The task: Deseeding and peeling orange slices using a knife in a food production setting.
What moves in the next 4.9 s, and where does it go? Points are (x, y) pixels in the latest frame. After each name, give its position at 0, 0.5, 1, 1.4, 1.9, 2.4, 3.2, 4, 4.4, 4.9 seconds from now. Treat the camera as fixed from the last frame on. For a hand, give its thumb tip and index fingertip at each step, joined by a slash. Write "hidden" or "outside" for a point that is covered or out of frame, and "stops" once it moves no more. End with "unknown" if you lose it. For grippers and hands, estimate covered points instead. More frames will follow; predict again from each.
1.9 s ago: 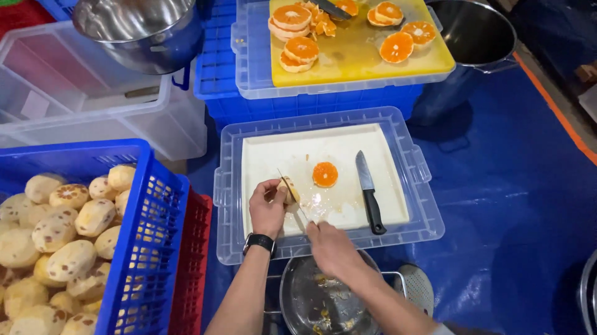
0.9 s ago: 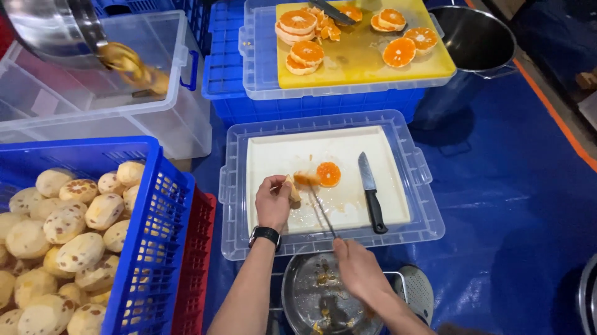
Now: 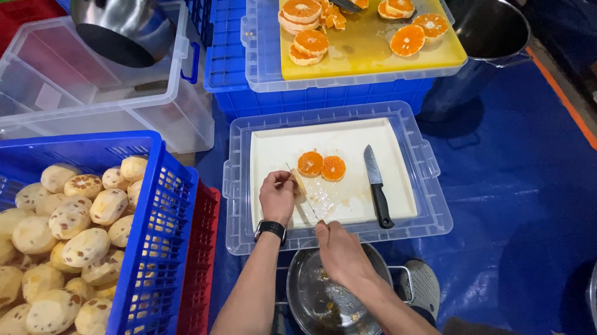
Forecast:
wooden-handled knife: (310, 204) (304, 199) (305, 199) (303, 194) (308, 204) (305, 210) (305, 209) (382, 203) (391, 164) (387, 164)
right hand: (320, 223)/(321, 240) (316, 214)/(320, 225) (320, 215)/(323, 227) (315, 199)/(319, 213) (318, 213)/(322, 227) (328, 233)/(321, 236) (318, 220)/(318, 236) (386, 207)/(383, 222) (388, 179)/(411, 172) (376, 197)/(385, 179)

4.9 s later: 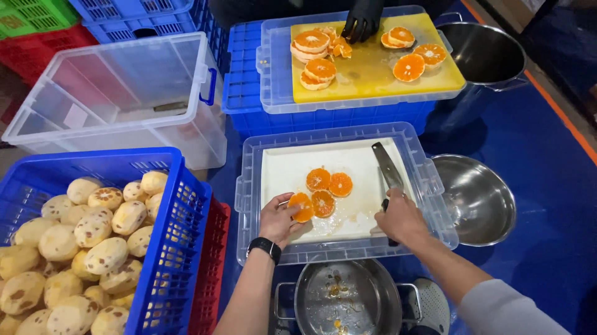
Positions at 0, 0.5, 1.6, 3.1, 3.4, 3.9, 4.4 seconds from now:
black-handled knife: (386, 204) (382, 242) (400, 265) (402, 268) (400, 273) (390, 272) (385, 194)
peeled orange end slice: (300, 207) (332, 229) (348, 276) (345, 265) (349, 270) (340, 260) (367, 204)
left hand: (300, 205)/(292, 195) (331, 223)/(325, 211) (342, 270)/(338, 258) (342, 264)/(338, 248) (341, 265)/(340, 250) (338, 258)/(332, 244) (357, 206)/(350, 198)
right hand: (383, 213)/(391, 196) (386, 239)/(392, 244) (402, 261)/(392, 254) (404, 262)/(413, 261) (404, 266)/(407, 265) (395, 267)/(391, 262) (388, 205)/(393, 201)

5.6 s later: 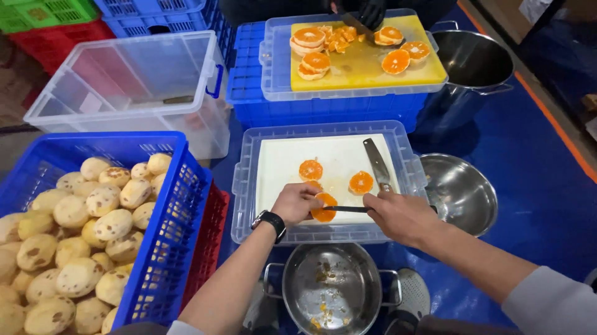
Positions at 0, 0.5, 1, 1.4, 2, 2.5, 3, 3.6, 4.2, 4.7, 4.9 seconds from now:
black-handled knife: (359, 209) (359, 236) (351, 268) (350, 242) (364, 190) (350, 221) (356, 228) (369, 243) (367, 244) (364, 245) (362, 247)
peeled orange slice: (324, 207) (319, 207) (357, 167) stops
peeled orange slice: (311, 170) (311, 170) (311, 170) (314, 168) (304, 172) (300, 212) (314, 229) (318, 236) stops
left hand: (324, 201)/(321, 194) (316, 201)/(315, 194) (345, 166)/(347, 161) (316, 175)/(309, 157) (305, 170)/(294, 167) (304, 210)/(300, 204) (317, 227)/(310, 215) (323, 234)/(318, 220) (329, 238)/(325, 226) (324, 237)/(321, 225) (324, 237)/(320, 225)
right hand: (373, 211)/(368, 208) (371, 243)/(367, 240) (372, 262)/(364, 261) (356, 247)/(364, 248) (372, 194)/(379, 201) (356, 220)/(365, 232) (361, 228)/(369, 239) (378, 247)/(375, 249) (373, 247)/(384, 258) (367, 246)/(376, 260) (368, 252)/(376, 256)

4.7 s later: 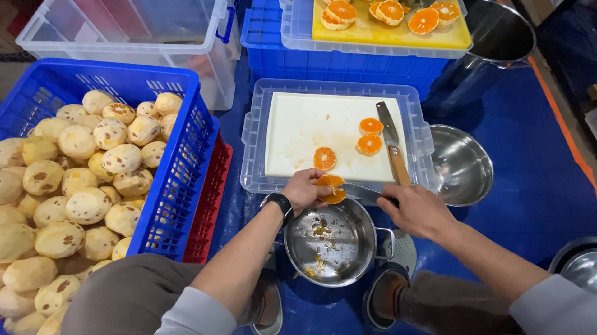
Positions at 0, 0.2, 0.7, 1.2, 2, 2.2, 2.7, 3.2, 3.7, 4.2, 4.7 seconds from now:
black-handled knife: (376, 195) (372, 198) (367, 214) (373, 203) (375, 204) (375, 204) (369, 206) (372, 200) (366, 209) (367, 222) (375, 210)
peeled orange slice: (330, 189) (331, 187) (325, 189) (323, 189) (328, 198) (327, 201) (327, 207) (328, 207) (327, 206) (328, 197) (335, 194)
left hand: (333, 190)/(330, 179) (333, 189)/(329, 179) (323, 188)/(323, 178) (330, 189)/(319, 180) (333, 200)/(328, 188) (331, 201)/(329, 192) (330, 203)/(331, 198) (330, 198)/(330, 198) (329, 194)/(330, 196) (333, 198)/(329, 191) (336, 217)/(340, 196)
right hand: (379, 196)/(385, 210) (378, 203)/(384, 208) (377, 216)/(375, 215) (382, 206)/(382, 213) (379, 207)/(386, 221) (382, 205)/(386, 218) (378, 206)/(381, 211) (381, 201)/(384, 204) (376, 211)/(378, 211) (375, 222)/(376, 225) (381, 212)/(377, 219)

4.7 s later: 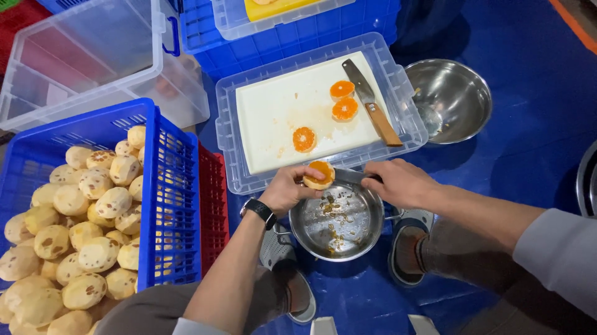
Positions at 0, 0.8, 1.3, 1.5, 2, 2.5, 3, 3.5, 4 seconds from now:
peeled orange slice: (318, 174) (317, 181) (318, 184) (319, 183) (318, 178) (319, 178) (321, 182) (318, 182) (317, 187)
left hand: (324, 197)/(323, 174) (314, 193)/(320, 168) (318, 193)/(324, 167) (316, 192)/(324, 167) (316, 192)/(323, 164) (317, 191)/(322, 162) (317, 194)/(327, 166) (316, 186)/(323, 170) (319, 192)/(322, 179)
right hand: (366, 178)/(366, 185) (370, 180)/(375, 186) (369, 184)/(376, 190) (369, 184)/(375, 191) (367, 181)/(375, 186) (368, 183)/(371, 193) (366, 184)/(372, 187) (367, 181)/(375, 184) (368, 177)/(380, 181)

